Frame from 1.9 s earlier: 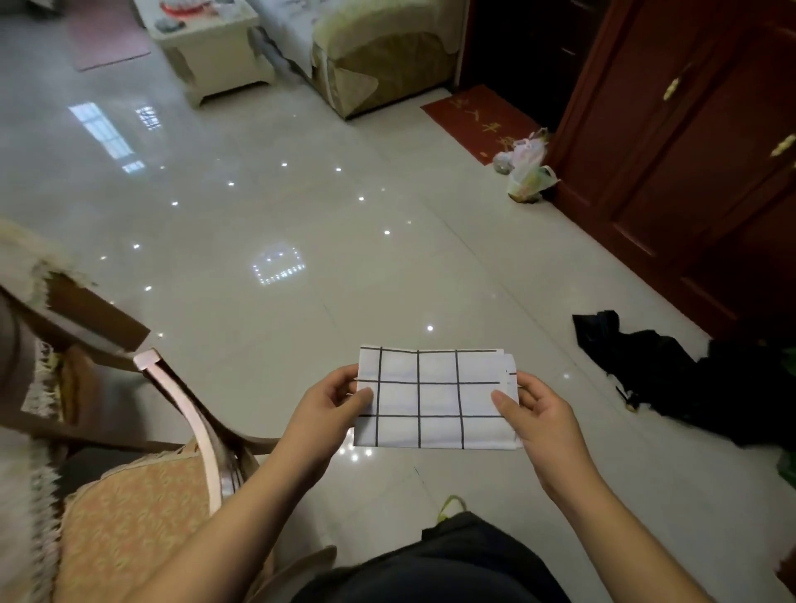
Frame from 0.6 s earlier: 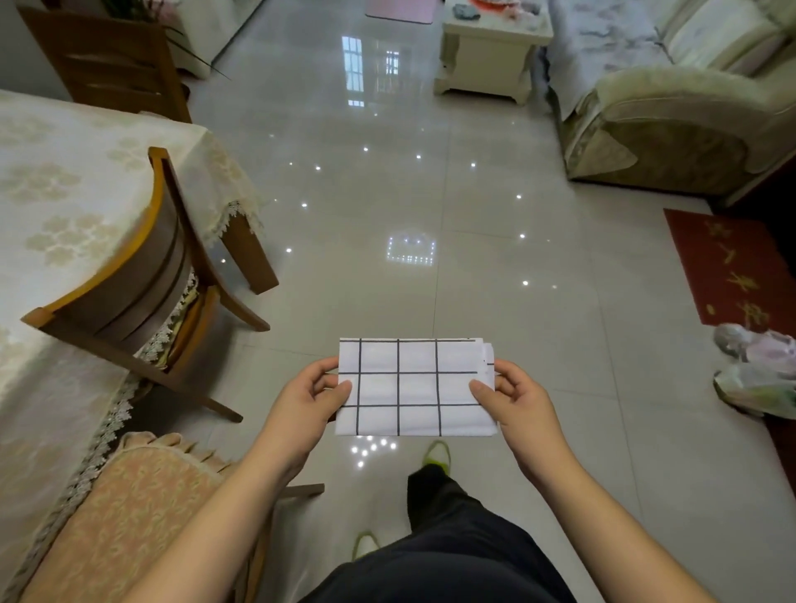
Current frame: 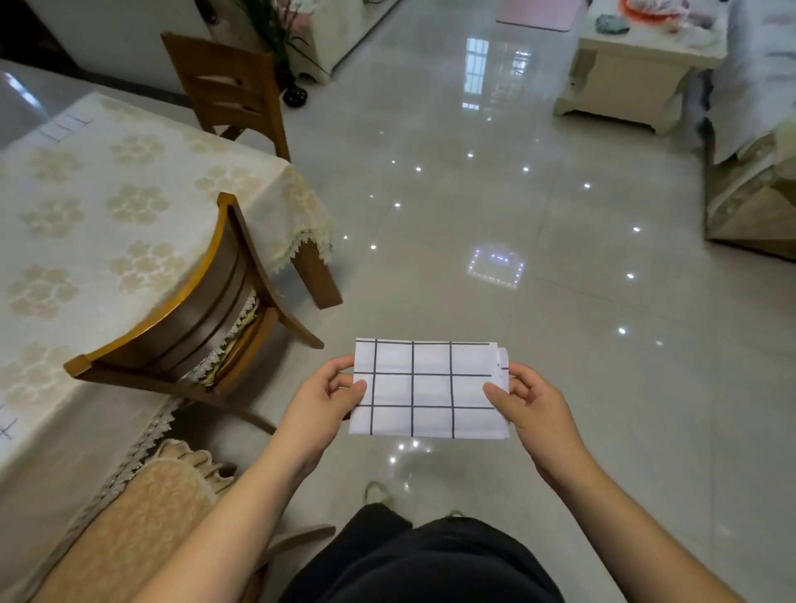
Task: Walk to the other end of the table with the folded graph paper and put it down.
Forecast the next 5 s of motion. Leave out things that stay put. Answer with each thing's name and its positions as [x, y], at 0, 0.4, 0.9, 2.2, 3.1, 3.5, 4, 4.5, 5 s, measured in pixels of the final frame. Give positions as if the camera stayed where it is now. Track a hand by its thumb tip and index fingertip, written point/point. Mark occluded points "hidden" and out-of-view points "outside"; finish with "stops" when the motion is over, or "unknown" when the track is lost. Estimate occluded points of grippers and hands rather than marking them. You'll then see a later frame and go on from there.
white black-grid sheet: [430, 389] [361, 290] [357, 207] [338, 64] [320, 3] outside outside outside outside
left hand: [364, 382]/[368, 359] [307, 295]/[308, 278] [310, 218]/[309, 204] [306, 76]/[300, 59] [293, 11]/[286, 9] [259, 8]/[250, 5] [232, 4]/[223, 5] outside [157, 1]/[147, 3]
right hand: [489, 386]/[488, 365] [407, 277]/[405, 259] [397, 192]/[395, 179] [367, 53]/[364, 41] outside outside outside outside outside

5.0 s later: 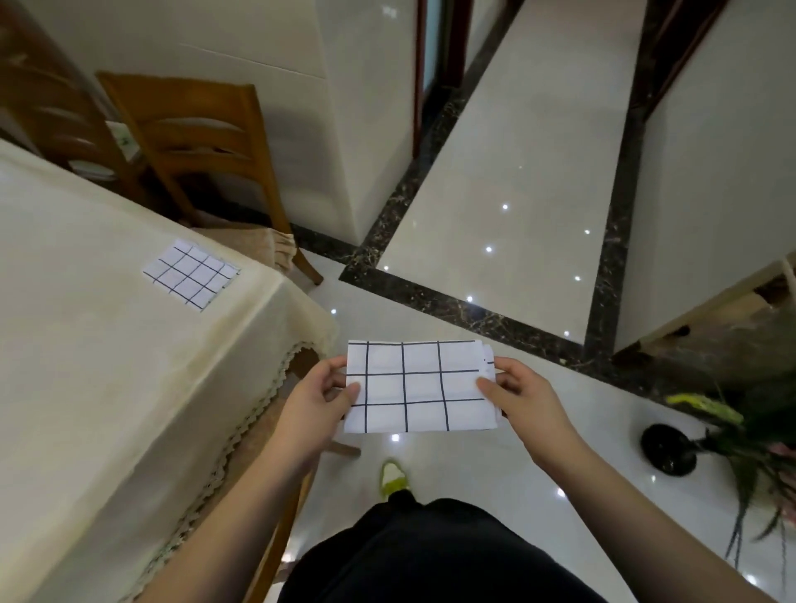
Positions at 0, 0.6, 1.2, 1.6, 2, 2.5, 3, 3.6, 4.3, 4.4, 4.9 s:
white black-grid sheet: [420, 387] [352, 289] [319, 211] [268, 209] [215, 223] [183, 259] [198, 284] [201, 283] [210, 291] stops
left hand: [357, 384]/[356, 359] [292, 292]/[285, 273] [275, 210]/[262, 202] [224, 217]/[214, 214] [178, 240]/[167, 240] [174, 274]/[163, 278] [205, 295]/[208, 298] [202, 297]/[201, 307] [203, 273]/[188, 301] [204, 274]/[187, 306] [208, 274]/[191, 317]
right hand: [479, 380]/[477, 362] [390, 260]/[384, 247] [346, 164]/[338, 158] [281, 159]/[272, 152] [212, 175]/[204, 176] [153, 218]/[145, 220] [153, 256]/[147, 264] [152, 261]/[143, 265] [185, 282]/[169, 302] [188, 281]/[165, 301] [166, 271]/[138, 291]

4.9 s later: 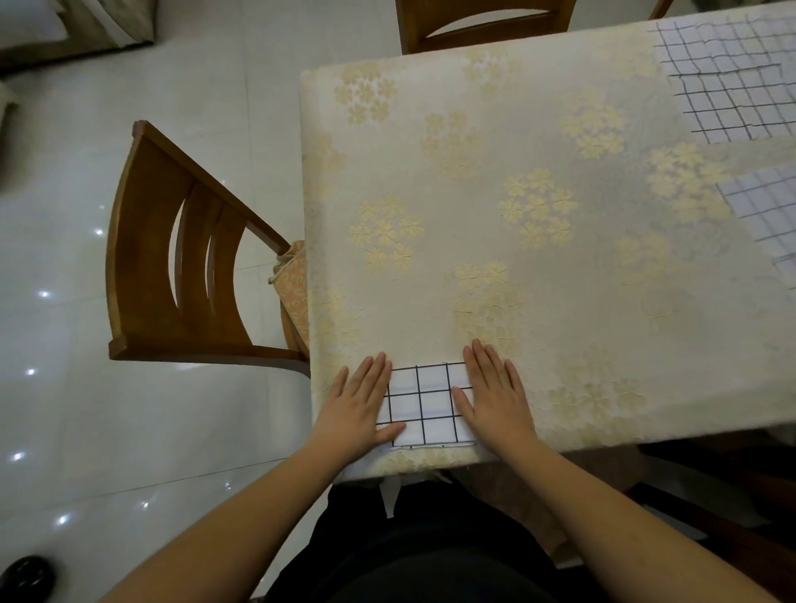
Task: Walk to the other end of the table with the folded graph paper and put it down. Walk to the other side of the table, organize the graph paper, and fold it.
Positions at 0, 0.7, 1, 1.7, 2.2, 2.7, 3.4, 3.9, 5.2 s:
white black-grid sheet: [427, 404] [449, 393] [449, 393] [449, 393] [449, 393] hidden hidden hidden hidden
left hand: [403, 418]/[385, 365] [285, 430]/[276, 393] [200, 474]/[198, 453] outside outside outside outside outside/[29, 35] outside
right hand: [456, 387]/[470, 349] [350, 400]/[355, 363] [254, 452]/[277, 423] [12, 552]/[48, 504] outside/[38, 385] outside/[1, 273] outside/[28, 162] [55, 47]/[84, 54] outside

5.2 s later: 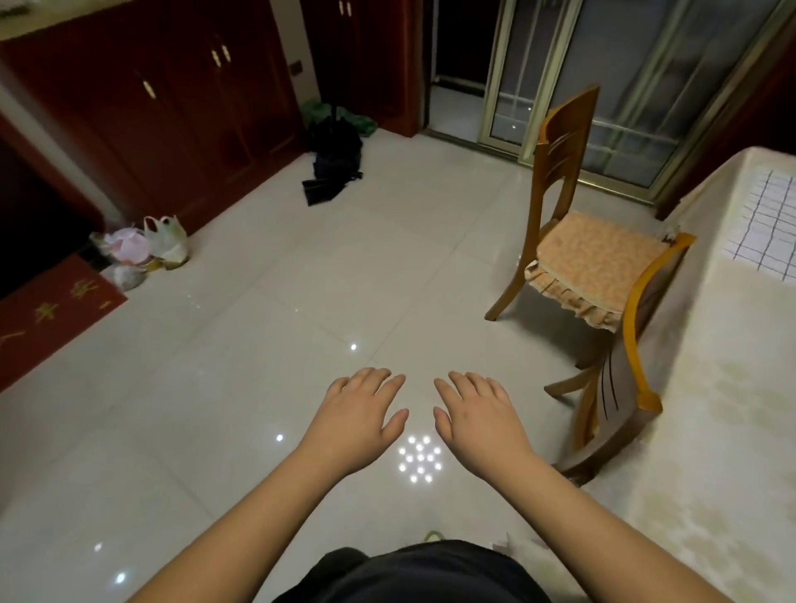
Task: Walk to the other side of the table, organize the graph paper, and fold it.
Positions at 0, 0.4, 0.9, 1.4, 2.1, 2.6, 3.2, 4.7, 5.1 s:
left hand: [403, 410]/[396, 383] [405, 310]/[402, 299] [382, 214]/[384, 214] [435, 140]/[440, 149] [478, 97]/[478, 109] [486, 55]/[490, 67] [555, 36]/[562, 50] [727, 44]/[735, 60] outside
right hand: [443, 416]/[448, 397] [440, 323]/[446, 317] [415, 228]/[423, 232] [459, 167]/[465, 174] [491, 134]/[498, 125] [502, 75]/[507, 85] [560, 62]/[563, 76] [717, 65]/[719, 81] [783, 75]/[784, 92]

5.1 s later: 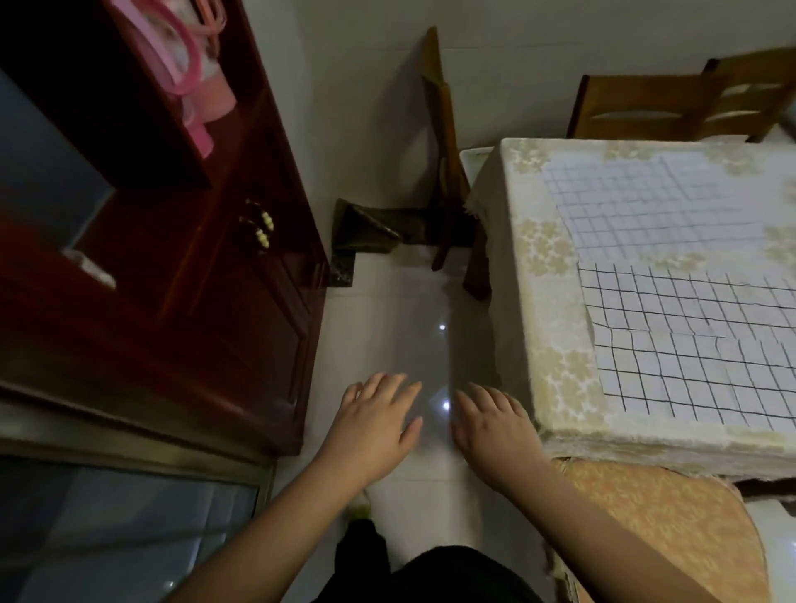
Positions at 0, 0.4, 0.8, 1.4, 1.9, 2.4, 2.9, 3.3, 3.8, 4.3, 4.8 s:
white black-grid sheet: [696, 339] [696, 339] [696, 339] [696, 339] [696, 339] [696, 339] [696, 339] [697, 341] [703, 334] [700, 293] [677, 255]
left hand: [418, 418]/[414, 385] [433, 317]/[436, 309] [504, 274]/[517, 266] [592, 272]/[613, 275] [613, 260]/[634, 269] [654, 297]/[687, 300] [683, 299]/[705, 305] [677, 302]/[685, 306] [686, 296]/[689, 294] [717, 249]/[725, 246] [709, 205]/[716, 204]
right hand: [458, 423]/[462, 408] [458, 324]/[469, 322] [516, 312]/[535, 308] [607, 291]/[631, 303] [604, 282]/[633, 320] [663, 338]/[702, 352] [690, 363]/[751, 378] [700, 390]/[726, 388] [726, 385]/[727, 387] [754, 355]/[753, 370] [754, 326]/[759, 328]

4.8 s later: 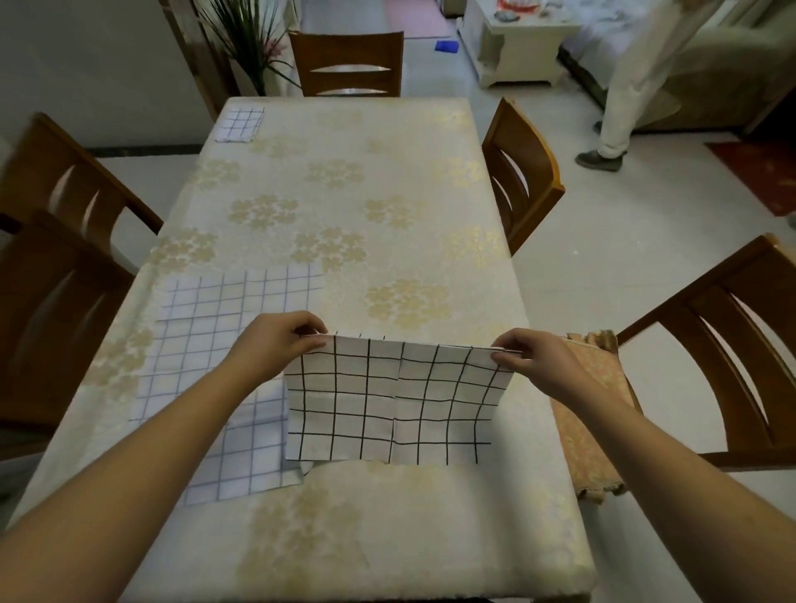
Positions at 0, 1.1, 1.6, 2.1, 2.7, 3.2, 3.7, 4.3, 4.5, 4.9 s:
white black-grid sheet: [398, 398] [392, 447] [392, 445] [388, 445] [389, 441] [415, 442] [456, 448] [447, 442] stops
left hand: [325, 341]/[324, 333] [298, 371]/[305, 368] [309, 380]/[314, 376] [312, 396]/[307, 407] [302, 406]/[305, 406] [366, 388]/[366, 378] [468, 395]/[460, 393] [398, 428]/[384, 430] [399, 434]/[387, 433] [403, 433]/[394, 426]
right hand: [492, 355]/[493, 351] [489, 367]/[481, 370] [408, 434]/[415, 404] [382, 461]/[392, 423] [408, 441]/[408, 409] [432, 455]/[423, 424] [508, 404]/[483, 408] [498, 431]/[497, 400] [502, 431]/[498, 401] [495, 432]/[496, 409]

